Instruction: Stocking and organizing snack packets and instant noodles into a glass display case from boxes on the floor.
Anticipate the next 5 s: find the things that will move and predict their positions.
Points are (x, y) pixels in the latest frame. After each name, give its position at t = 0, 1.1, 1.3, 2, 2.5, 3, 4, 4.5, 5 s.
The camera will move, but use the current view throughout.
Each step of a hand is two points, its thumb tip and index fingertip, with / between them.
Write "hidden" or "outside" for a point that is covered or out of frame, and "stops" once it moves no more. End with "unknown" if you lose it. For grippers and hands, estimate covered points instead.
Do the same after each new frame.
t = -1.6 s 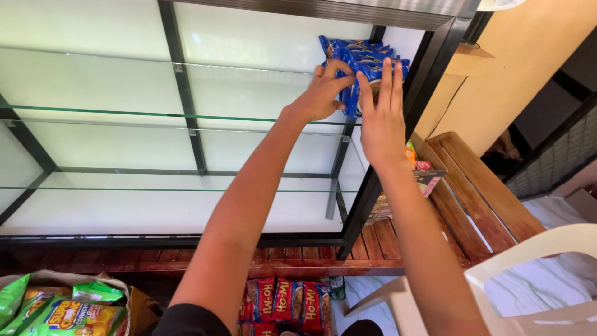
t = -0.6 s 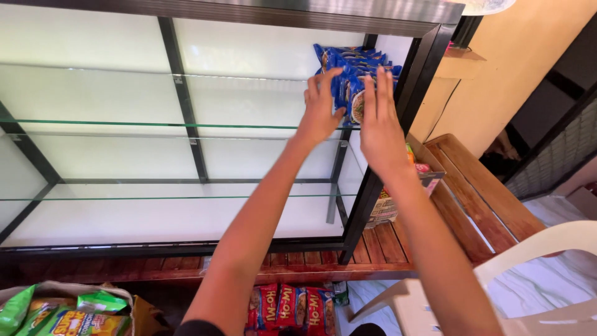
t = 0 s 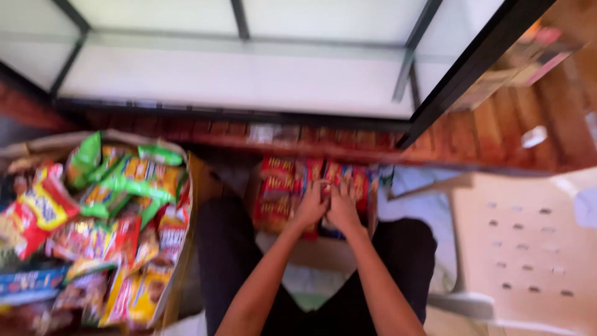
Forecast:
blue Lucky Me noodle packet: (330, 227) (328, 204) (330, 153) outside outside outside hidden hidden hidden
left hand: (324, 195)/(323, 180) (308, 203)/(310, 202) (307, 156)/(309, 149) outside outside outside (330, 172)/(330, 165) (317, 222)/(318, 216) (326, 224)/(322, 214)
right hand: (328, 200)/(330, 181) (330, 210)/(333, 200) (349, 168)/(352, 156) outside outside outside (339, 167)/(330, 154) (348, 217)/(355, 214) (328, 214)/(347, 207)

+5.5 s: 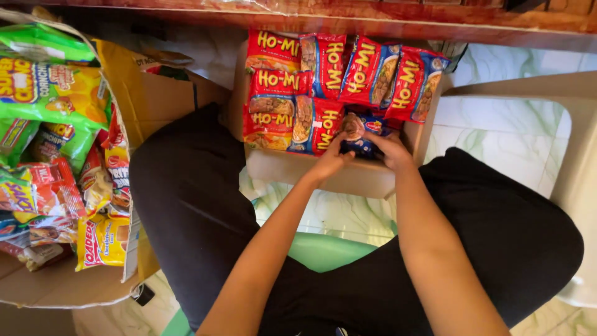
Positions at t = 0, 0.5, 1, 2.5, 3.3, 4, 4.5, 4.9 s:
blue Lucky Me noodle packet: hidden hidden hidden hidden (365, 131) (287, 105) (255, 106) (226, 110)
blue Lucky Me noodle packet: hidden hidden hidden hidden hidden hidden (269, 113) (248, 186)
blue Lucky Me noodle packet: (365, 133) (370, 123) (323, 88) (290, 63) stops
left hand: (354, 153)/(347, 133) (369, 138)/(357, 125) (295, 93)/(298, 77) (362, 133)/(356, 123) (356, 143)/(349, 125) (270, 105)/(270, 103) (243, 115)/(246, 112) (218, 121)/(213, 112)
right hand: (361, 135)/(366, 125) (383, 130)/(383, 124) (351, 108)/(353, 88) (361, 130)/(367, 116) (360, 136)/(378, 124) (323, 110)/(335, 100) (322, 121)/(343, 115) (319, 134)/(333, 117)

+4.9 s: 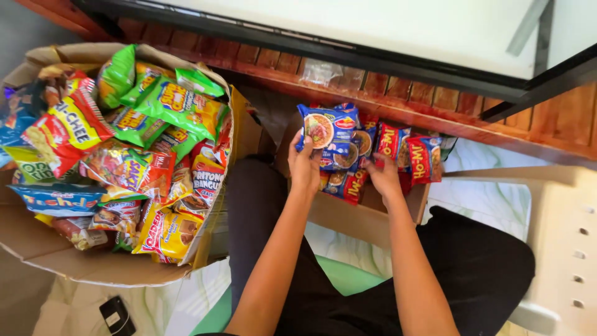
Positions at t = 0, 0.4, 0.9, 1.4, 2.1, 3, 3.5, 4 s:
blue Lucky Me noodle packet: (328, 128) (349, 111) (334, 83) hidden hidden hidden hidden hidden
left hand: (307, 138)/(302, 131) (320, 119)/(320, 115) (286, 94)/(290, 99) unknown
right hand: (366, 164)/(377, 155) (387, 108)/(381, 107) (388, 78)/(386, 79) unknown

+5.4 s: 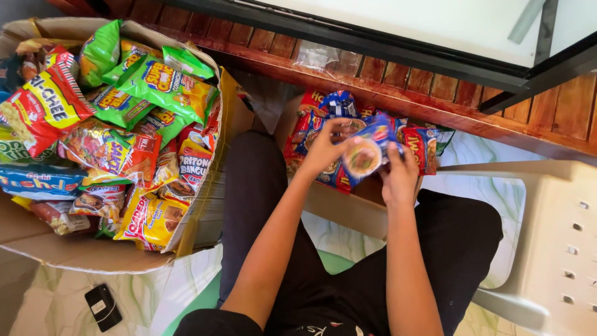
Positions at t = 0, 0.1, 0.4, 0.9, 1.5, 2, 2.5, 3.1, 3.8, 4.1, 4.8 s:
blue Lucky Me noodle packet: (368, 149) (376, 143) (370, 135) (366, 135) hidden hidden hidden hidden hidden hidden hidden
blue Lucky Me noodle packet: hidden hidden hidden hidden (339, 180) (339, 180) (339, 180) (339, 180) (356, 120) (398, 100) hidden
left hand: (358, 141)/(349, 123) (352, 137)/(346, 127) (345, 131)/(344, 130) (339, 124)/(333, 126) unknown

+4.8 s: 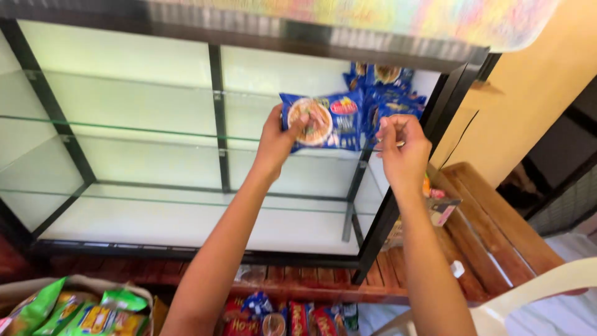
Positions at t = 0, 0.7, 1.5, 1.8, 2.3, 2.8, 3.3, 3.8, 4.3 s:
blue Lucky Me noodle packet: (323, 120) (388, 45) hidden hidden hidden hidden hidden hidden (423, 45)
blue Lucky Me noodle packet: (273, 326) (273, 326) (273, 326) (273, 326) (273, 326) (293, 284) (305, 258) (251, 233) (365, 88)
left hand: (306, 116)/(298, 104) (394, 42)/(378, 23) (299, 209)/(308, 186) (264, 288)/(271, 282) (303, 334)/(286, 316) (284, 290)/(284, 278) (278, 260)/(281, 255) (249, 232)/(248, 229) (351, 108)/(329, 62)
right hand: (382, 123)/(381, 124) (390, 60)/(404, 26) (315, 213)/(309, 189) (318, 303)/(312, 293) outside/(313, 330) (306, 304)/(313, 304) (330, 252)/(326, 247) (357, 223)/(357, 219) (368, 99)/(389, 86)

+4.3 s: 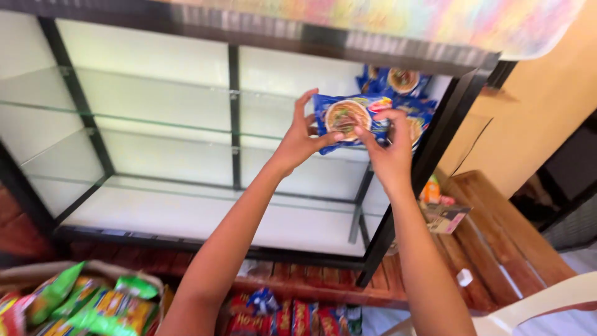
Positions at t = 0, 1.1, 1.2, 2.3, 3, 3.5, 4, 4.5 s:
blue Lucky Me noodle packet: (353, 120) (411, 69) (411, 69) hidden hidden hidden hidden hidden
blue Lucky Me noodle packet: (262, 301) (262, 301) (262, 301) (293, 277) (300, 292) (304, 299) (306, 298) (310, 271)
left hand: (341, 136)/(322, 93) (375, 115)/(371, 88) (345, 155)/(350, 136) (290, 302)/(289, 299) (291, 289)/(291, 277) (293, 293)/(292, 290) (283, 288)/(279, 292) (286, 261)/(280, 260)
right hand: (358, 128)/(377, 117) (387, 121)/(386, 85) (361, 163)/(357, 133) (302, 288)/(293, 276) (323, 289)/(320, 288) (326, 296)/(323, 295) (328, 296)/(326, 296) (335, 269)/(336, 270)

